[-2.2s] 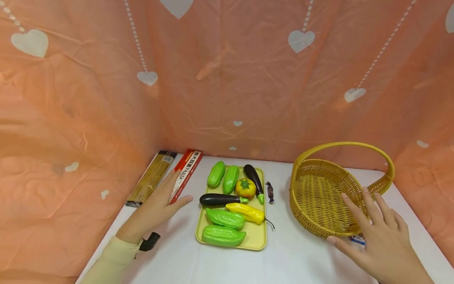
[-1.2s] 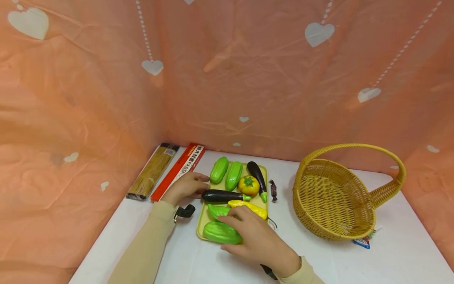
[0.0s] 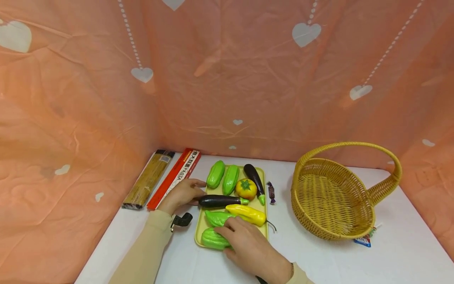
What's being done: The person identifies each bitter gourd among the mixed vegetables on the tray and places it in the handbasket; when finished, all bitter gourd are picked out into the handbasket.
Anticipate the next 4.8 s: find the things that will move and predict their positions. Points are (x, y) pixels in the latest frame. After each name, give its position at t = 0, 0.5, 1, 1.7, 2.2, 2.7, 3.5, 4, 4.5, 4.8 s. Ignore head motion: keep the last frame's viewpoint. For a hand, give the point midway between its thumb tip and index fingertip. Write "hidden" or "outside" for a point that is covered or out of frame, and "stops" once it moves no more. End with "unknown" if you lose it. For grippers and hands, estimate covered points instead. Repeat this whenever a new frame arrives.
green bitter gourd: (219, 239) (222, 235) (265, 216) (331, 179) (330, 177) (332, 182) (336, 185) stops
right hand: (216, 241) (220, 236) (263, 217) (329, 179) (327, 179) (327, 181) (234, 211) (218, 223) (218, 227) (217, 227)

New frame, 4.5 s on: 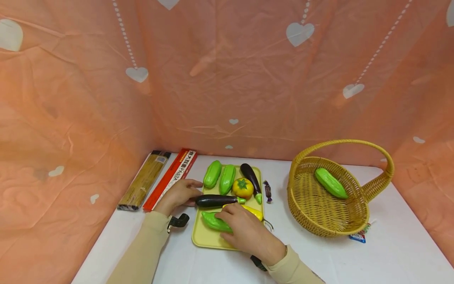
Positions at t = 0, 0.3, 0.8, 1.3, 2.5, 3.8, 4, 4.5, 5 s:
green bitter gourd: (219, 222) (218, 222) (218, 223) (222, 220) (336, 200) (338, 207) stops
right hand: (215, 226) (215, 227) (214, 228) (220, 223) (331, 200) (293, 199) (265, 195) (228, 176) (223, 177)

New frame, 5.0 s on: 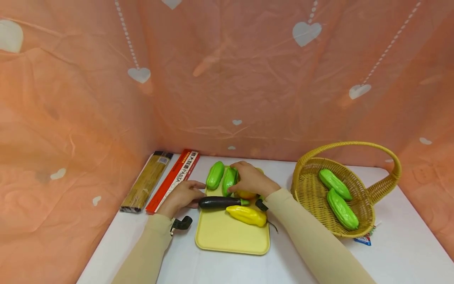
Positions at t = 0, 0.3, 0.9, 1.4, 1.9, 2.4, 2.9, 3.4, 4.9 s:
green bitter gourd: (229, 181) (229, 181) (229, 180) (234, 177) (256, 195) (307, 203) (325, 188) (316, 182) (312, 183)
right hand: (226, 178) (224, 178) (223, 177) (227, 174) (251, 193) (301, 202) (319, 185) (310, 179) (247, 188)

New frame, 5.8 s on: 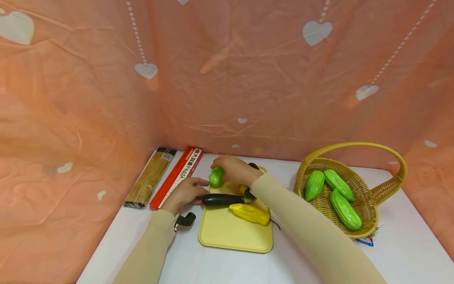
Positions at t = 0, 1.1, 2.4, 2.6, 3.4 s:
green bitter gourd: (216, 177) (216, 180) (295, 200) (312, 197) (318, 206)
right hand: (214, 173) (215, 177) (290, 199) (307, 197) (314, 203)

